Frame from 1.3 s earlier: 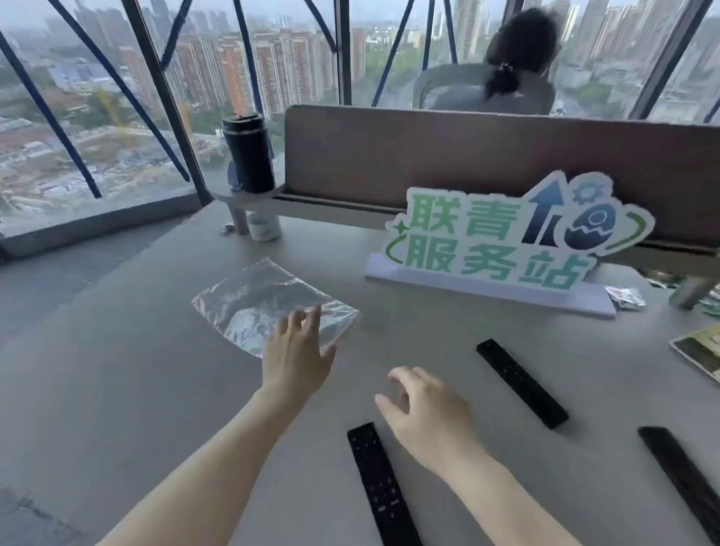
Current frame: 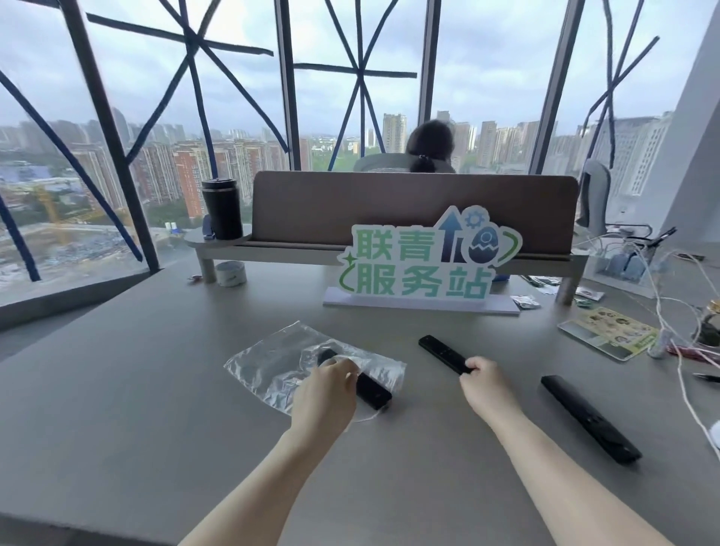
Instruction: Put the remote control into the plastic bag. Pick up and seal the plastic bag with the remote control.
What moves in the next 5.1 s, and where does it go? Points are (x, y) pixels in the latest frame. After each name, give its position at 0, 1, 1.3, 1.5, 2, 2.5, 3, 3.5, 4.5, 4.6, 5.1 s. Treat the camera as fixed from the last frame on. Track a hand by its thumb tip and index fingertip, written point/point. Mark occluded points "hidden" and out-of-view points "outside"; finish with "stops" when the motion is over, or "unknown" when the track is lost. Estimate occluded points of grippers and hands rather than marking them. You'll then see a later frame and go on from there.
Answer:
clear plastic zip bag: (309, 369) (404, 368) (411, 377) (411, 380) (407, 386) (402, 386) (404, 379) (444, 353) (518, 385) (512, 385) (501, 392)
black remote with light button markings: (359, 382) (359, 382) (359, 382) (359, 382) (359, 382) (359, 382) (408, 410) (408, 407) (472, 450) (465, 446) (451, 441)
slim black remote: (450, 357) (477, 381) (461, 407) (461, 407) (461, 407) (454, 411) (446, 417) (436, 423) (482, 432) (477, 433) (463, 437)
long black remote: (589, 418) (589, 418) (576, 402) (586, 414) (561, 433) (451, 409) (440, 395) (466, 428) (505, 487) (500, 492) (483, 500)
left hand: (347, 371)/(355, 371) (467, 327)/(467, 336) (453, 350)/(451, 369) (459, 375)/(465, 378) (449, 376)/(443, 401) (433, 378)/(431, 401) (355, 389)/(372, 364) (385, 253)/(390, 246) (457, 268)/(462, 269) (461, 263)/(467, 266) (456, 250)/(465, 258)
right hand: (471, 378)/(464, 366) (482, 383)/(482, 403) (568, 400)/(560, 400) (588, 417)/(617, 402) (575, 447)/(565, 449) (493, 419)/(490, 403) (477, 378)/(466, 379) (520, 256)/(506, 252) (485, 259)/(488, 268) (480, 254)/(485, 264) (471, 243)/(475, 254)

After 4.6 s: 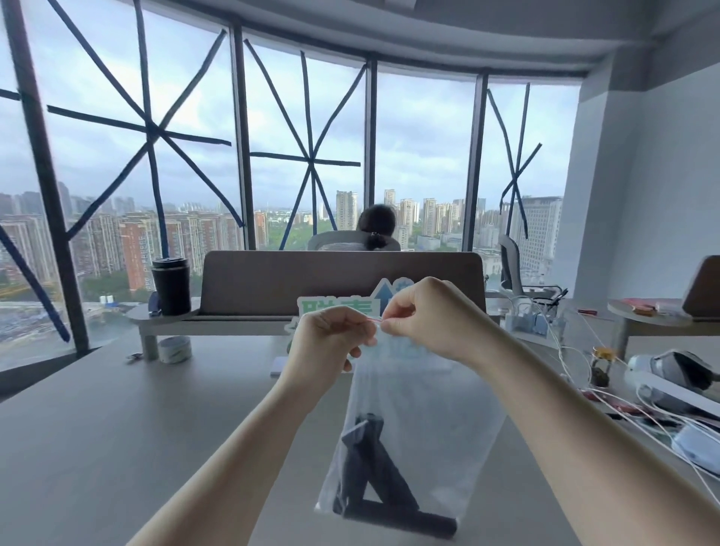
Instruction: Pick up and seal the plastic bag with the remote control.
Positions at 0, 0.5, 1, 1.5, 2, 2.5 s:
clear plastic zip bag: (407, 426) (397, 431) (357, 412) (318, 413) (246, 376) (190, 387)
black remote with light button markings: (352, 468) (336, 466) (299, 454) (250, 453) (168, 383) hidden
slim black remote: (385, 472) (371, 475) (333, 455) (295, 459) (230, 414) hidden
long black remote: (398, 518) (382, 525) (346, 500) (309, 507) (244, 439) hidden
left hand: (369, 330)/(373, 332) (364, 321)/(368, 327) (307, 323)/(318, 319) (257, 326)/(264, 318) (186, 317)/(193, 308) (135, 383)/(140, 383)
right hand: (382, 322)/(386, 330) (372, 315)/(376, 323) (405, 330)/(414, 344) (392, 332)/(401, 348) (295, 294)/(304, 303) (227, 389)/(238, 396)

